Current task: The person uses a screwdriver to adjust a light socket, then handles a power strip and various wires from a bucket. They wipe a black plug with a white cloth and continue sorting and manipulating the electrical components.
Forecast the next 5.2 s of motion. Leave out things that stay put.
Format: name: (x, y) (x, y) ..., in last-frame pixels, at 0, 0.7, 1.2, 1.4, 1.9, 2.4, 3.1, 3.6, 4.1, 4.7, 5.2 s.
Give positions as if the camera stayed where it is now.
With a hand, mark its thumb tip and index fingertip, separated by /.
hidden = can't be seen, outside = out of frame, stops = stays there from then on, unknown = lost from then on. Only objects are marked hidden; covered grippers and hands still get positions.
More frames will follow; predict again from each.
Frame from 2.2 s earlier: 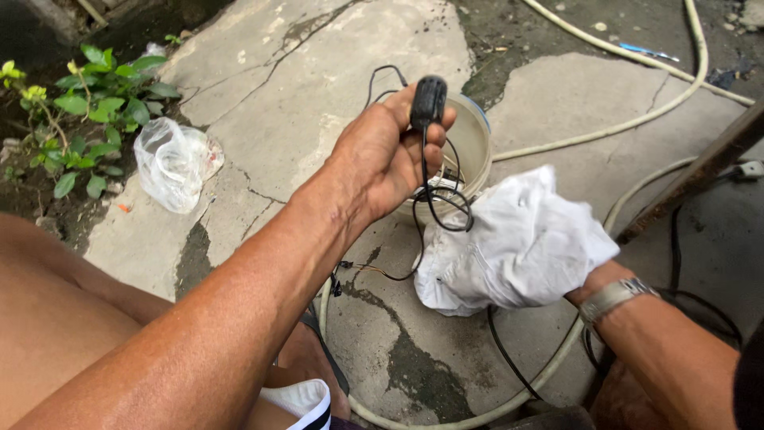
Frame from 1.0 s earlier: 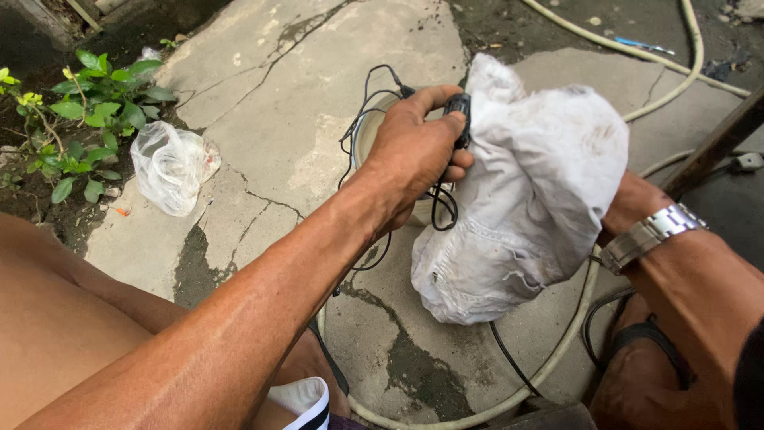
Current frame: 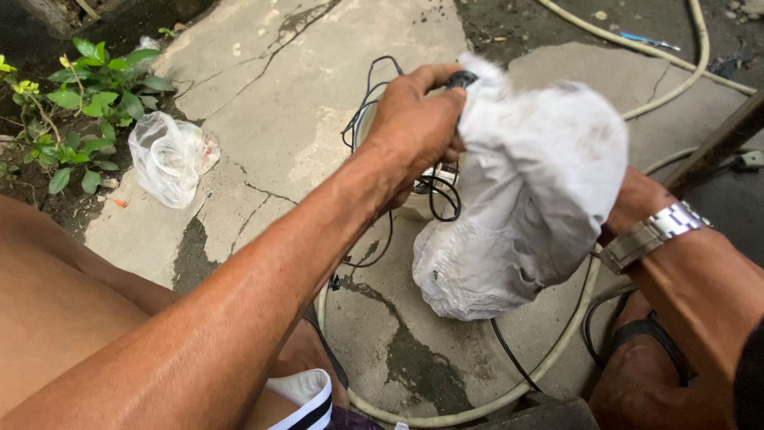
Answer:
black plug with thin cord: (461, 84) (474, 76) (471, 86) (473, 89) (448, 72) (407, 25) (491, 82) (397, 25) (421, 84) (440, 167) (445, 240)
white cloth: (525, 191) (539, 164) (539, 167) (538, 167) (537, 177) (598, 144) (563, 161) (601, 148) (610, 161) (624, 137) (637, 143)
left hand: (460, 100)/(463, 76) (459, 82)/(473, 59) (451, 85)/(480, 105) (456, 91)/(477, 96) (437, 73)/(451, 69) (434, 26)/(433, 40) (505, 82)/(502, 97) outside/(408, 39) (410, 64)/(424, 98) (441, 155)/(435, 178) (449, 238)/(435, 249)
right hand: (526, 118)/(517, 125) (536, 108)/(527, 119) (538, 106)/(529, 119) (539, 104)/(528, 118) (547, 94)/(536, 111) (640, 74)/(621, 94) (571, 83)/(558, 105) (630, 67)/(610, 94) (636, 60)/(615, 89) (574, 140)/(573, 161) (564, 150)/(567, 172)

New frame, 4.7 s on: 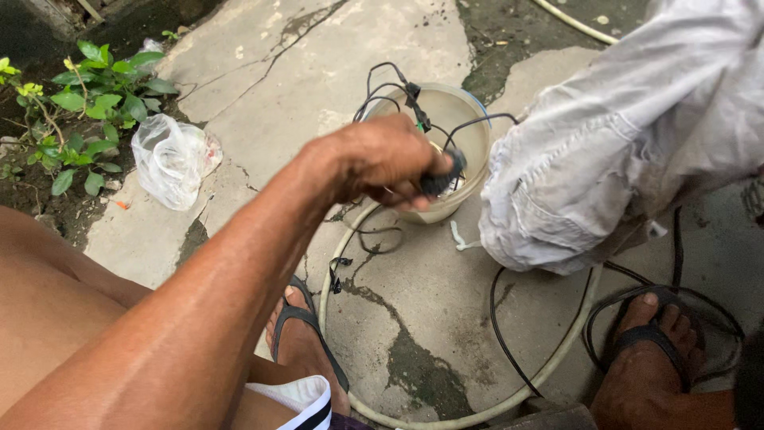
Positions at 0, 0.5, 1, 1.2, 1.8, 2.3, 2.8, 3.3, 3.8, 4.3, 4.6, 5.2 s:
black plug with thin cord: (444, 171) (444, 245) (434, 238) (425, 235) (387, 253) (422, 271) stops
white cloth: (627, 143) (634, 152) (568, 218) (547, 257) (525, 264) stops
tangle of black and green wires: (408, 110) (408, 110) (408, 110) (408, 110) (408, 110) (405, 135) (415, 129) (416, 116) (425, 122) (407, 98) (405, 108) (382, 110)
left hand: (445, 159)/(439, 182) (451, 242)/(437, 253) (437, 231)/(443, 231) (427, 230)/(427, 238) (389, 239)/(387, 251) (395, 260)/(390, 274) (411, 206)/(405, 225) (384, 174)/(383, 167) (398, 156)/(400, 154) (371, 102)/(383, 113) (357, 109)/(367, 114) (360, 106)/(361, 117)
right hand: (577, 146)/(576, 167) (567, 156)/(569, 178) (572, 158)/(579, 179) (577, 184)/(581, 203) (454, 172)/(460, 161) (449, 164)/(454, 173) (470, 122)/(479, 143) (499, 110)/(496, 133) (482, 127)/(484, 137) (472, 141)/(474, 149) (469, 146)/(466, 143) (461, 173)/(461, 168)

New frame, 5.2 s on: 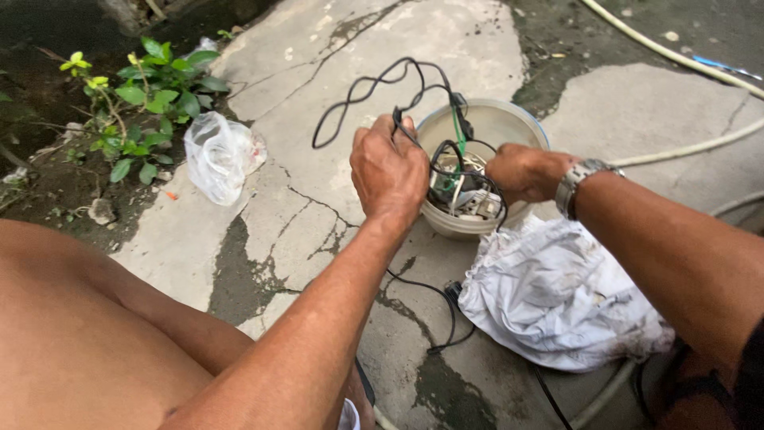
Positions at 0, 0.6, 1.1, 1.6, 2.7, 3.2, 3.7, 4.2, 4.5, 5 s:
tangle of black and green wires: (436, 137) (436, 126) (439, 126) (436, 127) (450, 130) (443, 130) (449, 132) (444, 141) (446, 138) (445, 149)
beige and blue square switch: hidden hidden hidden hidden hidden hidden hidden hidden (516, 210) (517, 135)
left hand: (405, 122)/(404, 132) (414, 126)/(409, 132) (413, 126)/(411, 133) (425, 128)/(423, 130) (443, 142)/(440, 148) (433, 141)/(429, 151) (427, 153)/(422, 158) (429, 157)/(426, 164) (432, 165)/(432, 185) (451, 205)/(449, 211)
right hand: (500, 193)/(499, 187) (500, 213)/(509, 206) (486, 173)/(488, 185) (480, 154)/(471, 171) (485, 208)/(486, 214) (488, 204)/(492, 206) (508, 196)/(515, 199) (510, 214)/(509, 205) (497, 203)/(519, 199) (522, 95)/(513, 131)

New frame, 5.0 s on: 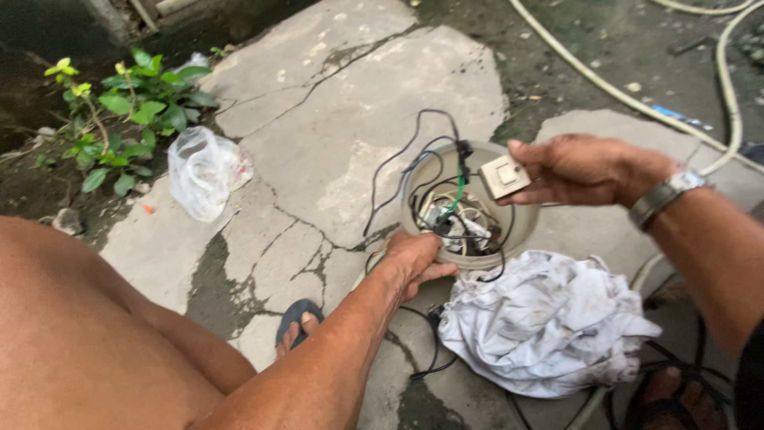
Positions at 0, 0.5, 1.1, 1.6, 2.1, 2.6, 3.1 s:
tangle of black and green wires: (439, 185) (427, 162) (411, 122) stops
beige and blue square switch: (505, 177) (583, 137) (536, 140) (474, 144) stops
left hand: (440, 237)/(438, 242) (441, 205)/(443, 212) (463, 148)/(462, 176) (454, 140)/(461, 160) (449, 141)/(459, 152) (446, 139)/(461, 150) (445, 140)/(462, 145)
right hand: (511, 142)/(501, 172) (573, 118)/(552, 120) (559, 88)/(503, 123) (489, 150)/(455, 138) (486, 158)/(467, 131) (482, 149)/(466, 119) (491, 128)/(471, 122)

